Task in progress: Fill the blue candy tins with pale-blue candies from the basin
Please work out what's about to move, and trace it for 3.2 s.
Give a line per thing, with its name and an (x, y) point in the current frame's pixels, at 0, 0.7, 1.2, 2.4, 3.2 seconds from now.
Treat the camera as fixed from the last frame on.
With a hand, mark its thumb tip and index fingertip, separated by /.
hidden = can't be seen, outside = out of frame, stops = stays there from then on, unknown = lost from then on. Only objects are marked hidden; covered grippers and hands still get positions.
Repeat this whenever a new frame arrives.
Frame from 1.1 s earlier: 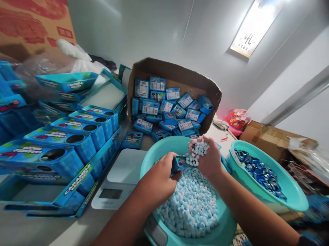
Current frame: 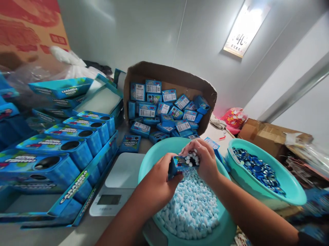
blue candy tin: (180, 166) (181, 163) (184, 165) (167, 154) (166, 156)
left hand: (181, 174)/(182, 160) (181, 171)/(178, 157) (183, 173)/(181, 158) (170, 158)/(163, 146) (167, 161)/(161, 148)
right hand: (195, 143)/(190, 152) (205, 136)/(195, 144) (193, 137)/(190, 146) (182, 167)/(180, 164) (160, 197)/(161, 195)

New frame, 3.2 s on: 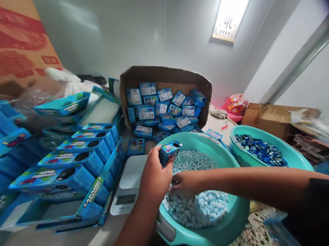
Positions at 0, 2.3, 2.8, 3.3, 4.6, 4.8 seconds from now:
blue candy tin: (169, 152) (177, 148) (174, 147) (163, 143) (172, 150) (176, 153)
left hand: (171, 157)/(164, 146) (182, 157)/(168, 141) (176, 156)/(166, 142) (167, 146)/(156, 140) (176, 154)/(165, 145) (181, 157)/(171, 148)

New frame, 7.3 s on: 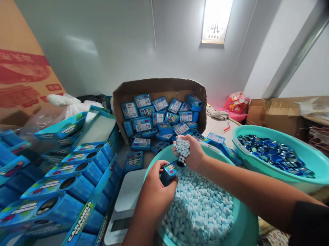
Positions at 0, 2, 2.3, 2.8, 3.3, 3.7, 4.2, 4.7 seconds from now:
handful of pale-blue candies: (182, 148) hidden (182, 151) (181, 152) (180, 154) (180, 153) (180, 155) (180, 156)

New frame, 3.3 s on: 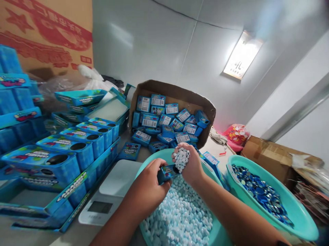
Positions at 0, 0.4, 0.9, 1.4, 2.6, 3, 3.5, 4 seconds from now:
left hand: (167, 179)/(169, 166) (167, 180)/(169, 167) (167, 181)/(169, 168) (167, 182)/(169, 169) (168, 182)/(169, 169) (168, 179)/(169, 166) (171, 176)/(168, 162) (175, 176)/(171, 161)
right hand: (183, 145)/(180, 147) (183, 145)/(180, 147) (183, 145)/(179, 148) (182, 145)/(179, 150) (180, 146)/(178, 151) (182, 145)/(179, 150) (185, 144)/(181, 151) (189, 144)/(186, 151)

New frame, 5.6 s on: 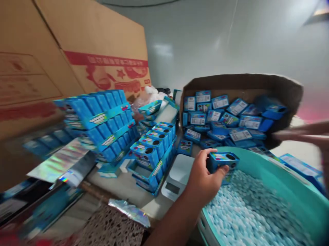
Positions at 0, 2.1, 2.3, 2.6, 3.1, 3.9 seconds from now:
blue candy tin: (223, 165) (228, 162) (227, 160) (205, 149) (179, 161) (181, 163)
left hand: (227, 167)/(216, 151) (233, 165)/(223, 150) (232, 165)/(221, 150) (209, 153)/(196, 142) (184, 167)/(172, 153) (164, 161)/(175, 155)

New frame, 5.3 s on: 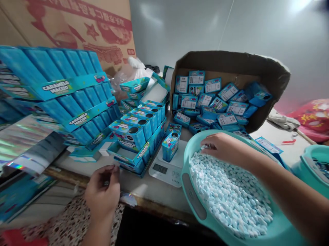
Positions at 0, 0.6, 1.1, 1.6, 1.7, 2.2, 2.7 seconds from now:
blue candy tin: (171, 146) (170, 145) (185, 134) (173, 139) (172, 144) stops
left hand: (118, 168)/(113, 168) (172, 157)/(164, 140) (182, 151)/(206, 143) (175, 146)/(168, 134) (175, 148)/(166, 137) (158, 192)/(161, 189) (162, 194)/(163, 199)
right hand: (202, 151)/(205, 154) (195, 131)/(190, 133) (203, 127)/(195, 136) (203, 134)/(205, 142) (202, 140)/(204, 144) (206, 177)/(200, 165) (207, 179)/(205, 171)

